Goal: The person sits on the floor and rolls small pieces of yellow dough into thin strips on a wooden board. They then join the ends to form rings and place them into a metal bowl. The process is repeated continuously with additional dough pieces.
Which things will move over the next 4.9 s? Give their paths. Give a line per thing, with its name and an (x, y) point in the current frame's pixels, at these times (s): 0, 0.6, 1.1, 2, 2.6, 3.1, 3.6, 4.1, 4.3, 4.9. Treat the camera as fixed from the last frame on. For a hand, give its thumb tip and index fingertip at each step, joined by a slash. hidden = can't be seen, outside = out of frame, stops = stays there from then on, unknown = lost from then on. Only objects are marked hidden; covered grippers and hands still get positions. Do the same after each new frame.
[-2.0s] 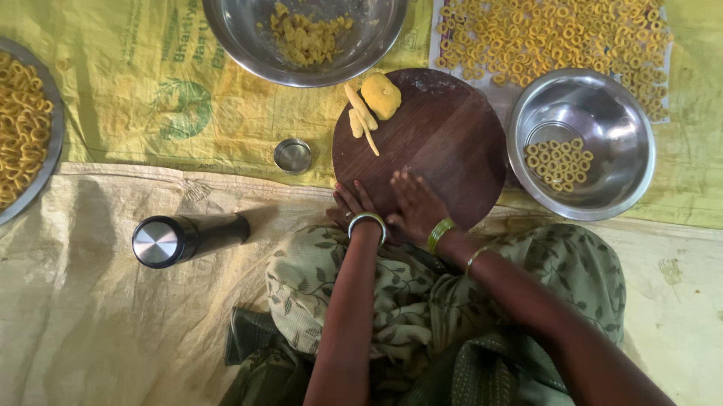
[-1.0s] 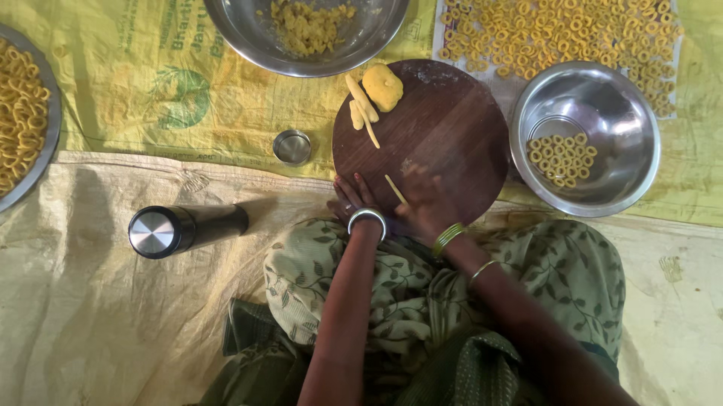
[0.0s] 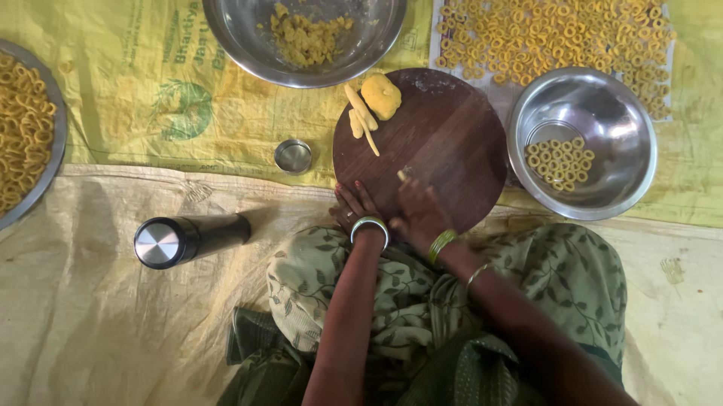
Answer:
thin yellow dough strip: (403, 178) hidden hidden (422, 171) (430, 176) (437, 174) (443, 171) (451, 170) (432, 176) (426, 183)
right hand: (394, 218)/(406, 182) (402, 202)/(413, 168) (399, 195)/(413, 163) (407, 208)/(428, 171) (416, 204)/(440, 171) (388, 206)/(405, 169) (434, 190)/(457, 158) (439, 193)/(468, 162) (413, 220)/(439, 185) (407, 228)/(434, 194)

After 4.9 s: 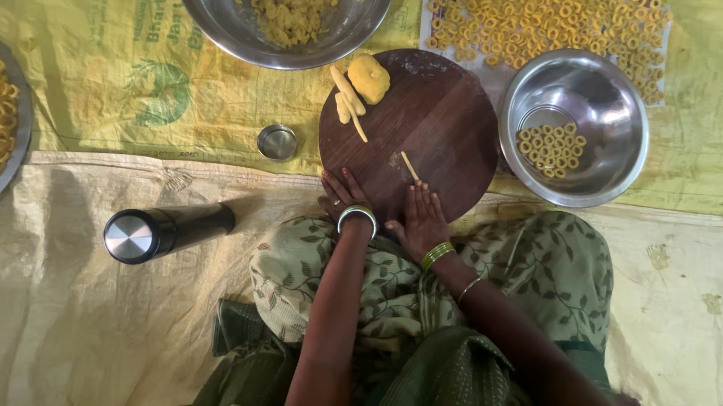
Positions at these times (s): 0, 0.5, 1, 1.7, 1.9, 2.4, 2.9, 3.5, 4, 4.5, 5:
thin yellow dough strip: (413, 171) (418, 171) (422, 171) (423, 168) (439, 169) (439, 171) (441, 174) (453, 175) (453, 171) (438, 177) (439, 167)
right hand: (393, 218)/(421, 183) (389, 215)/(423, 185) (394, 216)/(428, 189) (403, 213)/(437, 185) (419, 205)/(458, 180) (418, 211)/(460, 187) (415, 216)/(457, 190) (440, 212)/(472, 193) (469, 194)/(470, 195) (456, 151)/(454, 148) (419, 190)/(418, 184)

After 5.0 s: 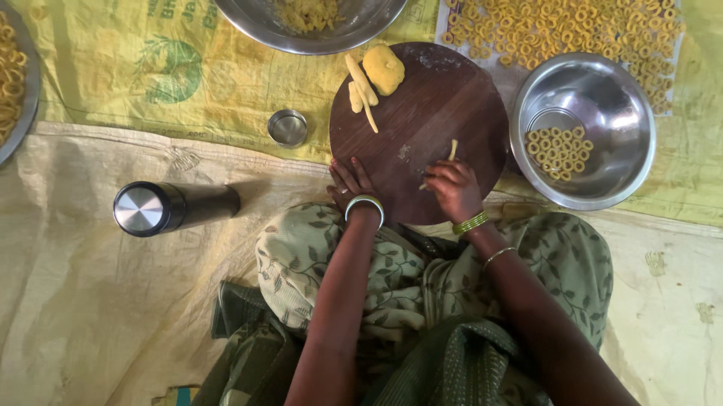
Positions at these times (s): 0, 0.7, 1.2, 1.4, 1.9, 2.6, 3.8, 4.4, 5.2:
thin yellow dough strip: (450, 161) (426, 157) (415, 145) (440, 171) (407, 179) (405, 175) (409, 165) (413, 163) (417, 155)
left hand: (365, 189)/(350, 158) (364, 185)/(350, 156) (365, 187)/(349, 156) (372, 188)/(349, 157) (363, 185)/(350, 154) (363, 188)/(349, 156) (378, 205)/(352, 162) (363, 188)/(350, 156) (368, 188)/(352, 156)
right hand: (428, 183)/(428, 177) (478, 183)/(487, 171) (414, 152)/(424, 123) (392, 171)/(396, 139) (423, 214)/(440, 177) (399, 222)/(422, 183) (393, 207)/(421, 172) (399, 201)/(425, 170) (399, 191)/(425, 158)

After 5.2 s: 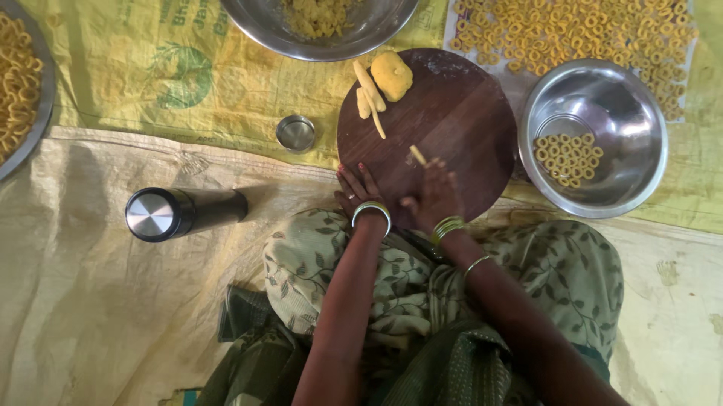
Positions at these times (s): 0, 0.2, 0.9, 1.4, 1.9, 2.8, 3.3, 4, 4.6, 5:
thin yellow dough strip: (423, 160) (442, 156) (444, 154) (437, 147) (424, 149) (444, 150) (439, 149) (439, 149) (432, 137) (421, 146)
right hand: (404, 196)/(430, 163) (427, 173)/(458, 146) (437, 162)/(464, 133) (422, 170)/(449, 138) (405, 184)/(429, 150) (424, 157)/(455, 125) (419, 161)/(450, 130) (432, 152)/(460, 121) (412, 158)/(437, 127) (393, 175)/(410, 141)

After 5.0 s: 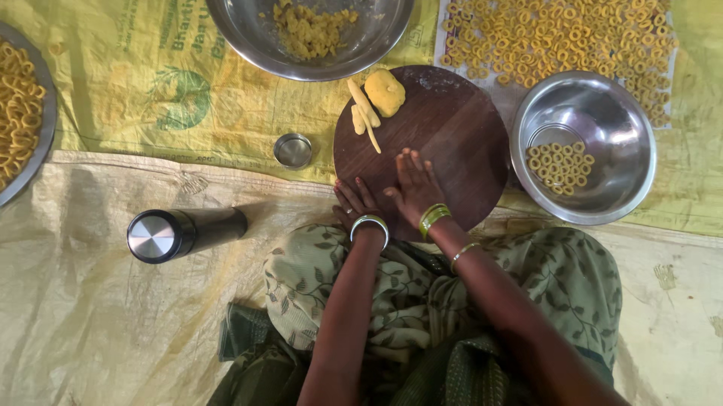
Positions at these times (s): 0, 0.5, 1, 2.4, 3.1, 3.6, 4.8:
thin yellow dough strip: (417, 158) (405, 169) (426, 164) (431, 157) (411, 159) (442, 164) (445, 167)
right hand: (391, 187)/(406, 154) (397, 204)/(415, 169) (423, 174)/(445, 143) (412, 189)/(439, 152) (392, 207)/(413, 168) (443, 181)/(475, 149) (431, 201)/(461, 171)

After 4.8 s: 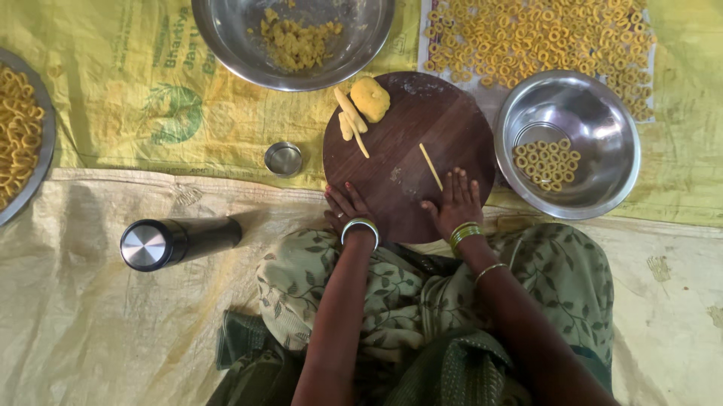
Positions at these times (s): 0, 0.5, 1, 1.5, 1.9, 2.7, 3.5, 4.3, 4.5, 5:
thin yellow dough strip: (433, 169) (428, 169) (429, 168) (432, 168) (441, 171) (420, 174) (431, 172) (433, 172) (423, 182) (422, 178)
left hand: (359, 210)/(345, 183) (360, 212)/(343, 183) (366, 216)/(344, 183) (359, 211)/(344, 182) (370, 222)/(344, 181) (370, 220)/(346, 183) (368, 217)/(345, 181) (375, 229)/(345, 183) (365, 219)/(344, 181) (362, 211)/(346, 181)
right hand: (420, 203)/(448, 172) (414, 208)/(442, 177) (418, 208)/(445, 176) (422, 216)/(446, 185) (431, 211)/(458, 181) (411, 227)/(432, 193) (424, 232)/(444, 199) (426, 231)/(445, 199) (439, 226)/(457, 197) (437, 204)/(457, 180)

